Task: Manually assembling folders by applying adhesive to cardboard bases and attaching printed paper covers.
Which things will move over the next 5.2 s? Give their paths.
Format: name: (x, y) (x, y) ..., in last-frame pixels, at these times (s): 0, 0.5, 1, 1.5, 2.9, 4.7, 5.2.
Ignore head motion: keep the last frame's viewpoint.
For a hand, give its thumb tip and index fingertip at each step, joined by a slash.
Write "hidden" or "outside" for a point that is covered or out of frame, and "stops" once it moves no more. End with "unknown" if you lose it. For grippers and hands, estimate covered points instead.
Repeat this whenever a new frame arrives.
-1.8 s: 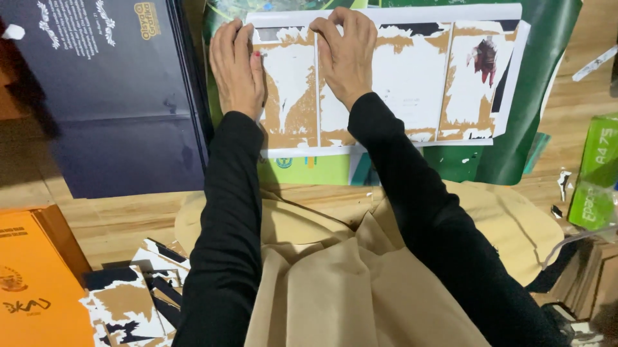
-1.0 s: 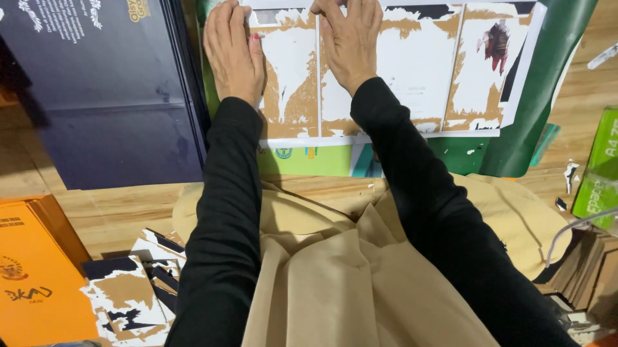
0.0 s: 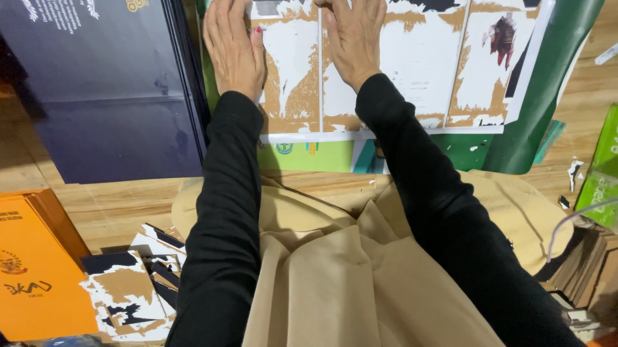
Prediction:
three-panel cardboard folder with paper cover: (392, 66) (392, 66) (383, 56) (381, 61) (391, 66) stops
left hand: (254, 30)/outside (305, 99)/(292, 50) (308, 121)/(310, 107) (305, 122)/(301, 111) (236, 37)/(243, 12) (234, 38)/outside (232, 39)/outside
right hand: (329, 12)/(324, 5) (334, 147)/(337, 125) (343, 117)/(349, 115) (348, 118)/(346, 122) outside unknown

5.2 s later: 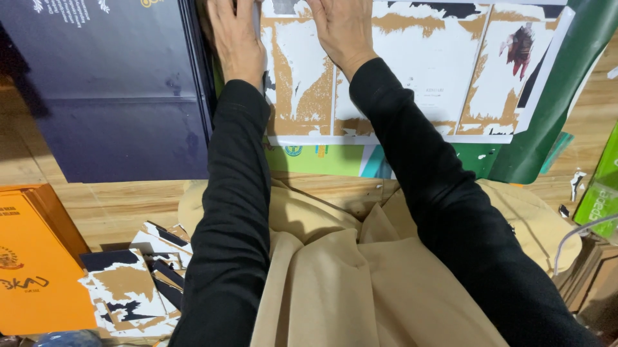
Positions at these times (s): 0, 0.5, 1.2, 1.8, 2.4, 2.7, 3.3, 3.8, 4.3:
left hand: (241, 33)/outside (241, 31)/outside (243, 30)/outside (242, 29)/outside (243, 30)/outside (244, 22)/outside (325, 71)/(318, 46) (311, 110)/(309, 103) (355, 129)/(364, 103)
right hand: outside/(318, 3) outside/(320, 1) outside/(322, 8) (319, 1)/(325, 12) outside/(329, 10) (340, 7)/(338, 2) (363, 156)/(373, 131) (374, 122)/(374, 115) (372, 119)/(382, 112)

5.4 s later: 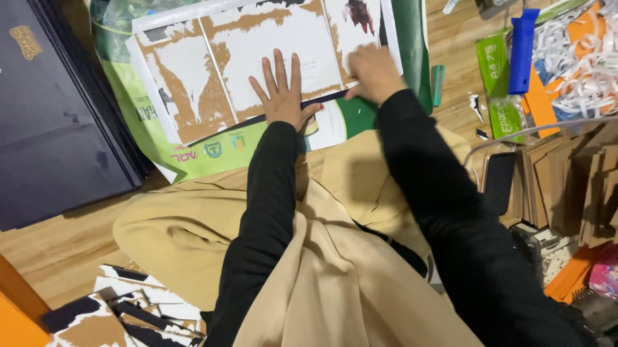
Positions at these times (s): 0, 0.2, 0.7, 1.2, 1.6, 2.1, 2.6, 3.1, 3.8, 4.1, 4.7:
small flat green tool: (437, 85) (437, 85) (437, 73) (448, 89) (354, 98) (391, 82) (388, 81) (344, 94) (385, 82) (273, 119) (369, 88)
left hand: (322, 106)/(293, 57) (336, 97)/(295, 52) (339, 86)/(298, 45) (340, 85)/(300, 46) (340, 85)/(300, 46) (339, 86)/(300, 46) (310, 105)/(275, 49) (264, 112)/(221, 65) (263, 112)/(221, 66) (261, 115)/(219, 67) (216, 135)/(179, 76)
right hand: (348, 98)/(356, 74) (362, 90)/(379, 68) (428, 74)/(457, 57) (450, 82)/(461, 82) (352, 100)/(359, 91) (383, 82)/(394, 79) (382, 81)/(395, 76) (336, 93)/(346, 84) (377, 81)/(392, 74) (279, 115)/(284, 103) (366, 88)/(378, 79)

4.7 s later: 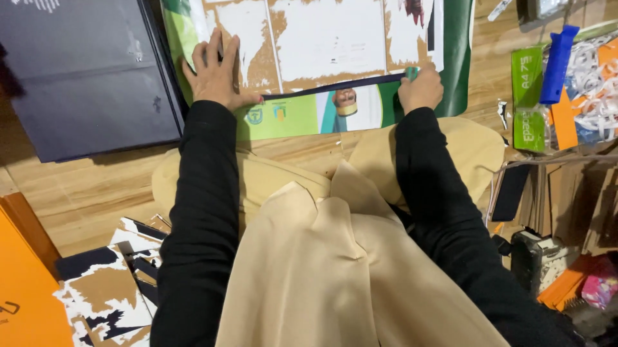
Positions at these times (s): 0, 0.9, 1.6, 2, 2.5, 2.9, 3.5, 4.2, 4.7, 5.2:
small flat green tool: (412, 81) (414, 77) (383, 79) (270, 92) (323, 83) (386, 76) (253, 98) (314, 102) (348, 103) (348, 91)
left hand: (259, 103)/(235, 38) (249, 91)/(241, 92) (250, 92)/(243, 89) (251, 92)/(237, 78) (254, 95)/(239, 73) (250, 94)/(242, 87) (240, 91)/(242, 84) (245, 73)/(245, 77) (246, 100)/(238, 90) (241, 104)/(235, 92)
right hand: (407, 81)/(421, 74) (405, 76)/(419, 73) (379, 78)/(389, 81) (272, 96)/(277, 85) (317, 83)/(333, 67) (381, 74)/(394, 69) (255, 103)/(262, 92) (233, 141)/(229, 124) (346, 97)/(356, 97) (342, 84)/(352, 84)

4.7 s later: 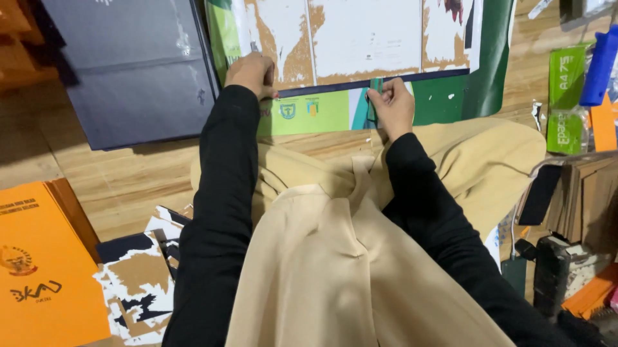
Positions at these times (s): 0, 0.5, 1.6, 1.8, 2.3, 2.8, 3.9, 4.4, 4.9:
three-panel cardboard folder with paper cover: (367, 33) (367, 33) (367, 33) (367, 33) (367, 33) (361, 35) (462, 38) (376, 12) (364, 4)
small flat green tool: (375, 99) (373, 86) (442, 65) (455, 61) (497, 47) hidden (462, 98) stops
left hand: (270, 95)/(264, 85) (265, 99)/(260, 87) (257, 82)/(264, 82) (258, 78)/(259, 81) (255, 85)/(233, 77) (259, 90)/(258, 98) (411, 87)/outside outside (320, 63)/(316, 15)
right hand: (372, 93)/(382, 93) (367, 79)/(378, 80) (320, 94)/(320, 75) (454, 68)/(470, 55) (495, 53)/(513, 58) (465, 73)/(454, 65) unknown

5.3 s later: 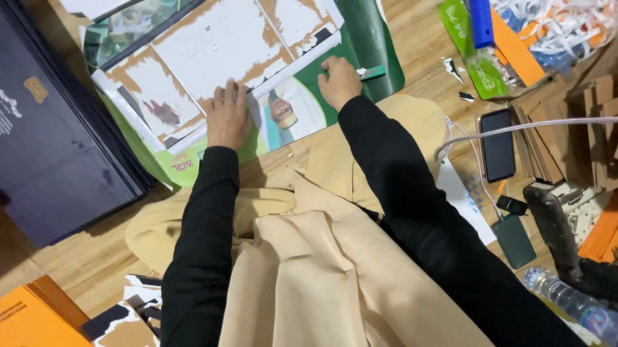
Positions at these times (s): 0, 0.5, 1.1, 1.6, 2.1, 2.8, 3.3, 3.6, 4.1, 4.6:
small flat green tool: (371, 73) (371, 73) (371, 73) (354, 72) (334, 30) (344, 24) (270, 79) (281, 63) (231, 108) (327, 38)
left hand: (240, 112)/(241, 85) (238, 100)/(242, 82) (281, 87)/(260, 71) (273, 80)/(261, 75) (269, 80)/(262, 76) (268, 83)/(256, 78) (223, 112)/(209, 110) (220, 111)/(209, 111) (217, 112)/(208, 111) (184, 139)/(169, 136)
right hand: (325, 77)/(326, 68) (292, 80)/(280, 63) (287, 68)/(276, 57) (355, 80)/(356, 66) (332, 41)/(337, 29) (339, 32)/(347, 25) (266, 85)/(272, 76) (278, 75)/(285, 71) (235, 108)/(236, 95) (313, 48)/(320, 43)

